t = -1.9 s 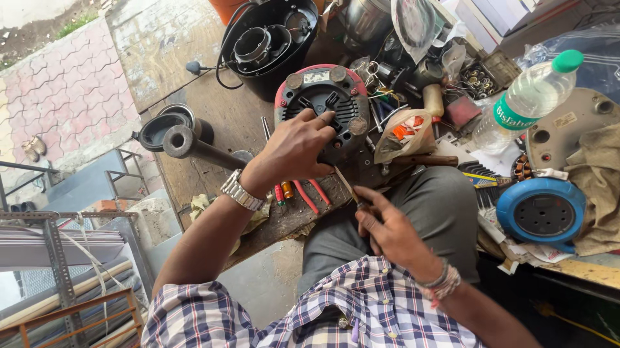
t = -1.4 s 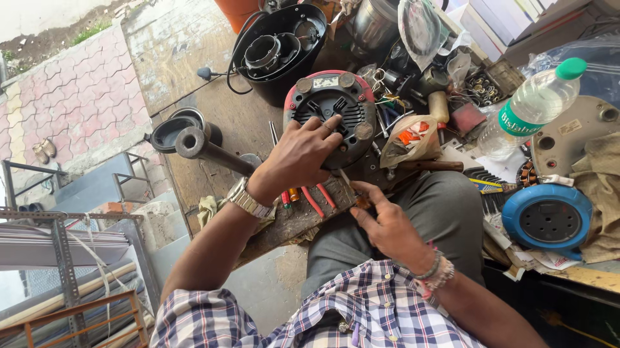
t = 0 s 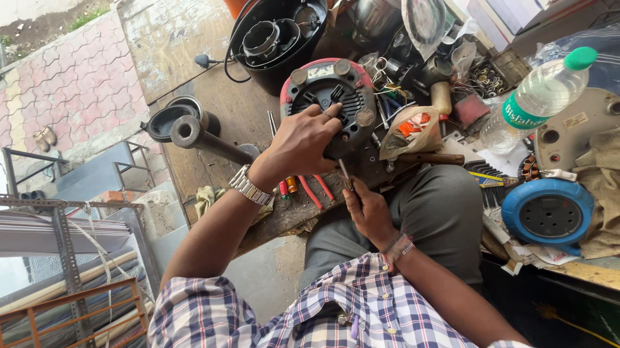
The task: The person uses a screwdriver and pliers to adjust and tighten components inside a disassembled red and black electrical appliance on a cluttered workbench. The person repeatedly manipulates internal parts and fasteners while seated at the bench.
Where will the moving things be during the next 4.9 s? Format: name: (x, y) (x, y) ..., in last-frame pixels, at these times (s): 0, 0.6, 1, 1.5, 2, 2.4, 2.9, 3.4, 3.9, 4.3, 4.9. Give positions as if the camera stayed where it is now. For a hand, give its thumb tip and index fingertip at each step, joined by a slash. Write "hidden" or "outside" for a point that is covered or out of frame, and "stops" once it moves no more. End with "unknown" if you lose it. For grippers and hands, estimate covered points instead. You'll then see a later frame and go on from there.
dark-handled screwdriver: (348, 180) (349, 179) (356, 183) (409, 207) (398, 211) (334, 224) (249, 212) (238, 186) (253, 199) (238, 198) (238, 198)
red-handled pliers: (311, 183) (311, 183) (311, 183) (311, 183) (311, 183) (311, 183) (311, 183) (311, 183) (308, 168) (314, 172) (313, 174)
left hand: (329, 162)/(331, 132) (324, 165)/(331, 131) (326, 165)/(330, 130) (331, 173)/(329, 132) (358, 217)/(344, 214) (348, 238)/(344, 217) (274, 203)/(256, 204) (277, 185)/(280, 169) (263, 202)/(259, 195) (298, 194)/(295, 178) (293, 188)/(296, 177)
right hand: (346, 190)/(346, 177) (347, 190)/(348, 175) (356, 200)/(357, 185) (415, 229)/(401, 217) (398, 244)/(398, 221) (373, 225)/(371, 206) (330, 219)/(327, 205) (314, 209)/(312, 185) (321, 198)/(322, 174) (326, 196)/(327, 184) (327, 195)/(331, 188)

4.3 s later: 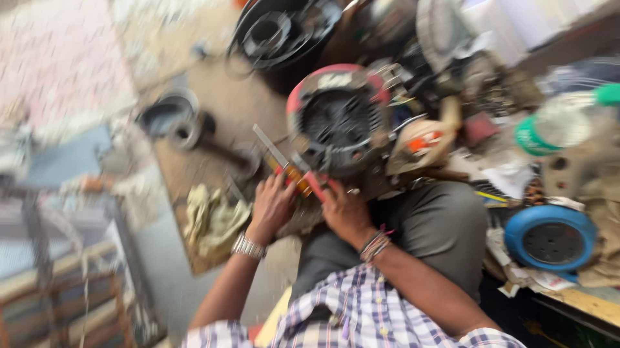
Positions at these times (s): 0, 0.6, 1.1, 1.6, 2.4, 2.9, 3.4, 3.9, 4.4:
large orange-handled screwdriver: (284, 162) (284, 162) (284, 162) (286, 179) (307, 223) (356, 216) (357, 234) (368, 237) (321, 222)
red-handled pliers: (314, 182) (314, 184) (313, 188) (309, 194) (309, 189) (309, 189) (309, 189) (309, 189) (310, 178)
left hand: (294, 201)/(293, 184) (290, 195)/(294, 184) (289, 211)/(301, 186) (299, 209)/(304, 199) (265, 194)/(279, 190) (353, 222)/(360, 204) (361, 241)/(366, 223) (349, 239)/(355, 224) (342, 231)/(337, 197)
right hand: (324, 206)/(325, 193) (325, 205)/(328, 197) (320, 206)/(325, 189) (319, 224)/(321, 200) (352, 261)/(346, 239) (406, 237)/(415, 209) (398, 251)/(397, 224) (397, 254)/(399, 228) (350, 220)/(352, 197)

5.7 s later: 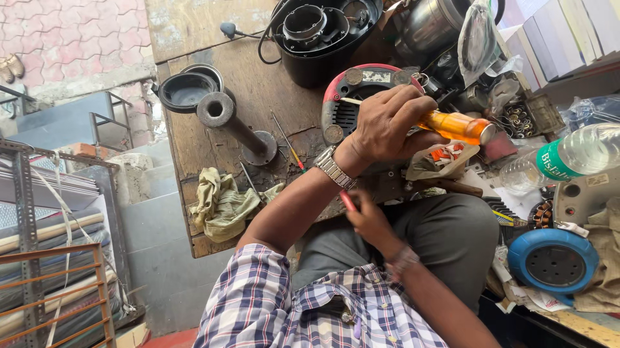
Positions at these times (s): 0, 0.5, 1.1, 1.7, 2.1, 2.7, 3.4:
large orange-handled screwdriver: (418, 117) (422, 115) (414, 108) (416, 97) (407, 97) (416, 101) (425, 114)
red-handled pliers: (347, 200) (386, 238) (387, 236) (429, 245) (511, 223) (490, 160) (505, 196)
left hand: (448, 143)/(434, 104) (452, 139)/(435, 101) (446, 126)/(428, 90) (447, 111)/(428, 75) (441, 112)/(422, 78) (445, 116)/(426, 87) (453, 131)/(437, 96)
right hand: (348, 210)/(350, 191) (387, 264)/(388, 232) (386, 262)/(386, 229) (421, 277)/(436, 234) (474, 249)/(500, 210) (484, 181)/(511, 153) (467, 203)/(499, 185)

